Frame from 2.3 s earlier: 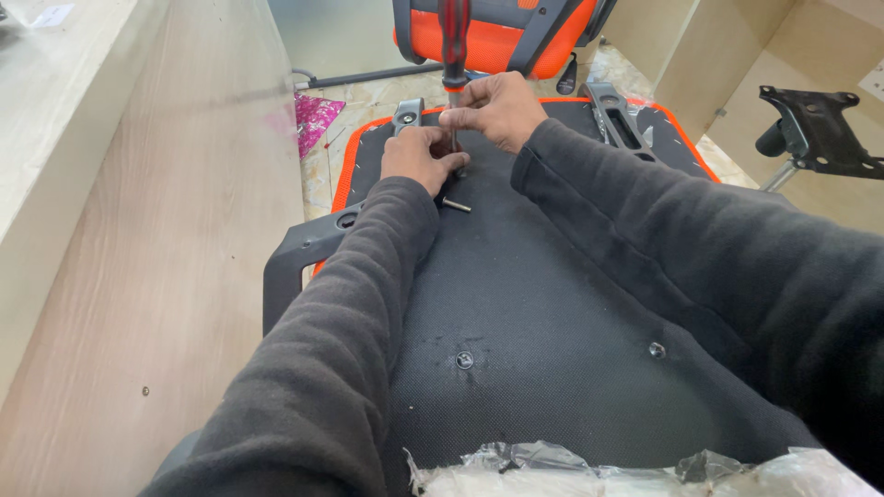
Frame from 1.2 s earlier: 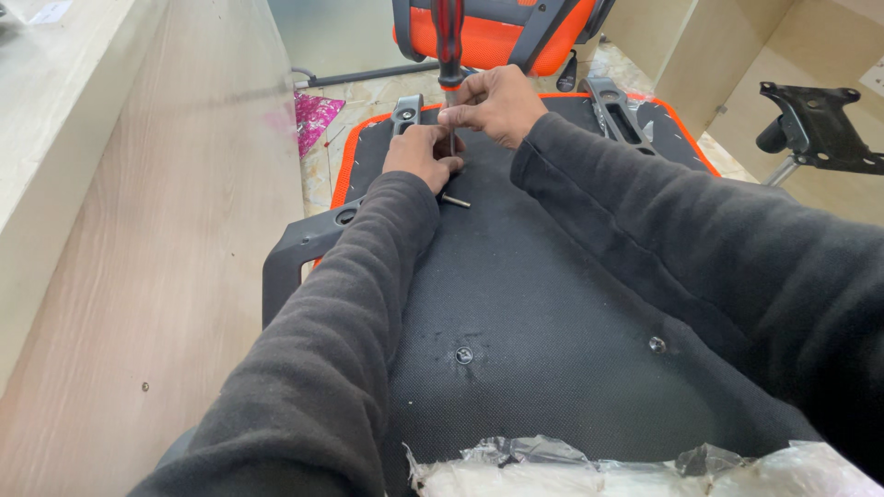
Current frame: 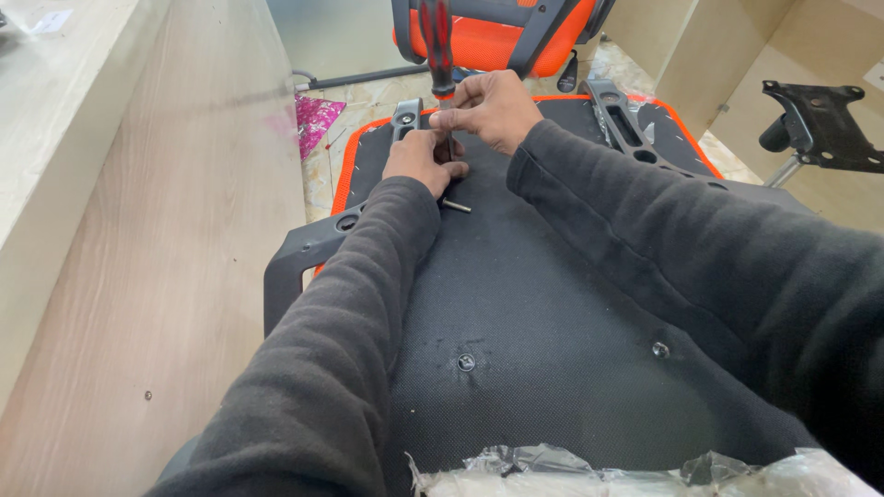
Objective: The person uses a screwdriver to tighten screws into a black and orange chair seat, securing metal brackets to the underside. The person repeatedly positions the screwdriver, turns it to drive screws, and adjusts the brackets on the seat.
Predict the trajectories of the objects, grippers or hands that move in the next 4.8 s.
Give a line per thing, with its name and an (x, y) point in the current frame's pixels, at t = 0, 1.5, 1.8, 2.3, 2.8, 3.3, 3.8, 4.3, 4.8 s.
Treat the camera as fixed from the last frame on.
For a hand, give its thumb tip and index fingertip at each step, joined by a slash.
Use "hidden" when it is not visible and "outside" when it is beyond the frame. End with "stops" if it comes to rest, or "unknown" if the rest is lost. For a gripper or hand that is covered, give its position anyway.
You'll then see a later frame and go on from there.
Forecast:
red and black screwdriver: (441, 70) (431, 66) (431, 68) (430, 66) (459, 37) (527, 71) (554, 139) (523, 171) (525, 182)
left hand: (458, 170)/(455, 155) (452, 170)/(453, 160) (450, 170)/(450, 156) (452, 170)/(452, 158) (526, 240)/(498, 188) (459, 250)/(485, 222) (475, 239)/(484, 234) (485, 263)/(491, 250) (491, 339)/(507, 311)
right hand: (440, 122)/(447, 114) (431, 92)/(422, 84) (424, 91)/(422, 80) (424, 86)/(418, 83) (449, 46)/(437, 46) (531, 76)/(506, 92) (568, 136)/(536, 157) (527, 180)/(512, 195) (535, 195)/(513, 210)

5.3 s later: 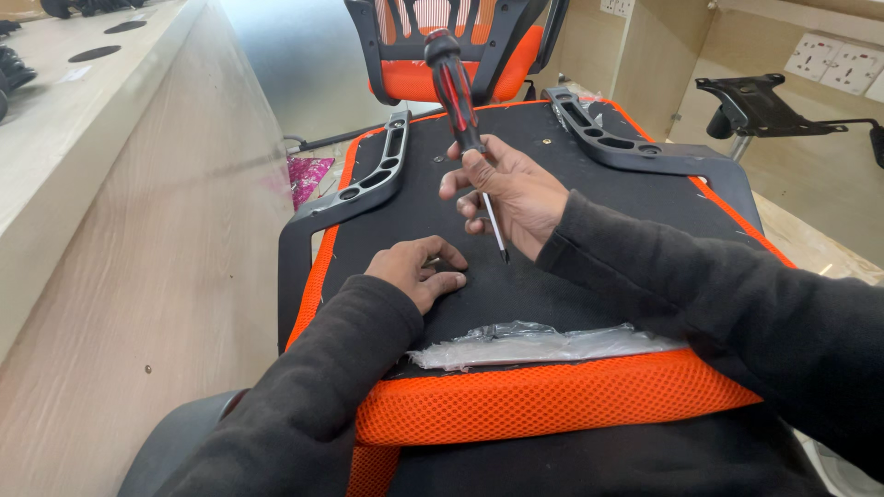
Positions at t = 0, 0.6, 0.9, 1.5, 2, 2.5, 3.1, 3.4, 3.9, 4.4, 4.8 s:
red and black screwdriver: (466, 131) (446, 151) (446, 154) (441, 157) (424, 164) (425, 159) (404, 159) (422, 153) (408, 154) stops
left hand: (462, 282)/(457, 269) (449, 281)/(441, 279) (455, 277)/(441, 275) (451, 273)/(438, 273) (452, 294)/(446, 285) (450, 284)/(447, 275) (457, 283)/(442, 277) (459, 282)/(449, 273) (455, 282)/(439, 275) (458, 282)/(440, 278) (463, 276)/(449, 271)
right hand: (471, 151)/(456, 156) (446, 194)/(434, 176) (443, 200)/(431, 183) (435, 207)/(423, 187) (425, 218)/(411, 195) (420, 217)/(408, 194) (409, 184)/(401, 185) (421, 172)/(409, 195) (418, 183)/(410, 177) (412, 188)/(398, 198) (425, 181)/(401, 194)

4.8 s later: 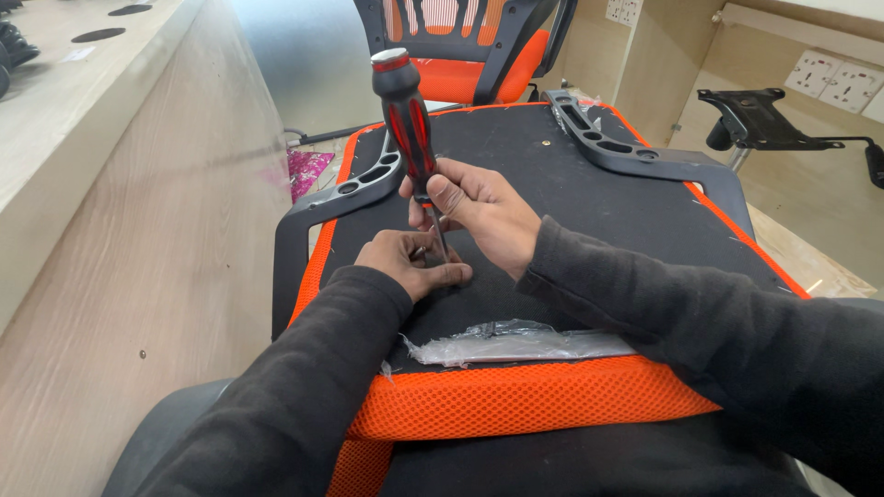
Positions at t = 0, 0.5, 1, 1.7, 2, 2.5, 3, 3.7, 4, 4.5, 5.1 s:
red and black screwdriver: (417, 155) (423, 154) (427, 154) (430, 149) (424, 160) (431, 156) (433, 155) (436, 155) (445, 150) (454, 147) (445, 150)
left hand: (466, 276)/(451, 270) (471, 268)/(452, 262) (440, 236)/(443, 254) (459, 269)/(458, 258) (463, 278)/(446, 264) (461, 283)/(441, 269) (461, 282)/(441, 271) (466, 273)/(468, 265) (460, 279)/(447, 268) (464, 280)/(449, 265) (465, 268)/(461, 250)
right hand: (433, 179)/(408, 191) (424, 219)/(421, 188) (434, 213)/(427, 213) (442, 219)/(428, 212) (437, 234)/(434, 217) (438, 230)/(435, 216) (438, 228)/(436, 216) (444, 221)/(435, 213) (443, 222)/(440, 201) (445, 215)/(442, 194) (448, 218)/(440, 203)

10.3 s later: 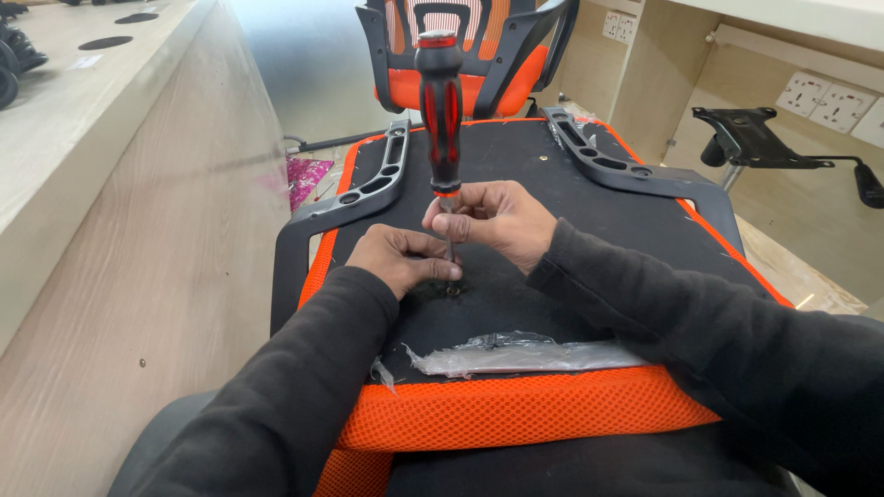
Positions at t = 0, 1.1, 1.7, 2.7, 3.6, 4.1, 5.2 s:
red and black screwdriver: (443, 149) (442, 150) (452, 149) (434, 152) (457, 127) (414, 241) (399, 262)
left hand: (454, 275)/(456, 261) (457, 278)/(450, 262) (458, 284)/(447, 269) (462, 284)/(457, 271) (464, 295)/(455, 278) (456, 297)/(454, 270) (431, 261)/(423, 261)
right hand: (446, 224)/(436, 219) (446, 227)/(438, 215) (447, 229)/(444, 215) (444, 233)/(437, 225) (459, 209)/(451, 204) (480, 243)/(464, 235) (456, 294)/(451, 282)

